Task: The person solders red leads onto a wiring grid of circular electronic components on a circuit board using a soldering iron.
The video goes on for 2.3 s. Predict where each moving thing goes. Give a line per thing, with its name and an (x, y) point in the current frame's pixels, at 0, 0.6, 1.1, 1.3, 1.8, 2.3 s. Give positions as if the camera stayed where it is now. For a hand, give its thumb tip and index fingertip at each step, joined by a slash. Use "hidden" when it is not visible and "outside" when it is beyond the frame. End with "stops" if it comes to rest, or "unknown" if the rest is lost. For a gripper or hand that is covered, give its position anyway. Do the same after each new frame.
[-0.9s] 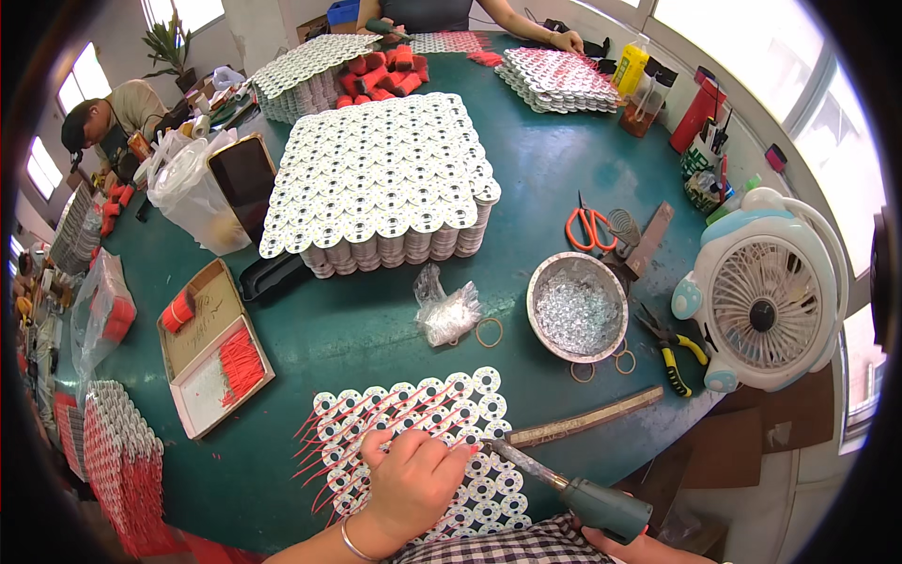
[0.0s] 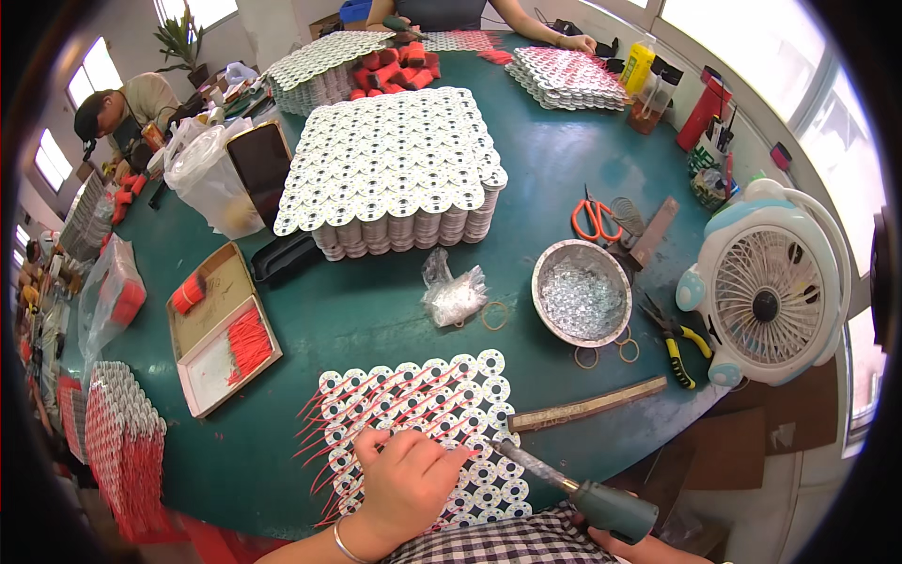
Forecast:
soldering iron with dark green handle: (588, 498) (575, 498) (607, 483) (597, 497) stops
right hand: (576, 527)/(579, 496) (575, 527)/(574, 501) (594, 517)/(588, 488) (586, 523)/(592, 490) (578, 522)/(586, 494) (576, 525)/(589, 489)

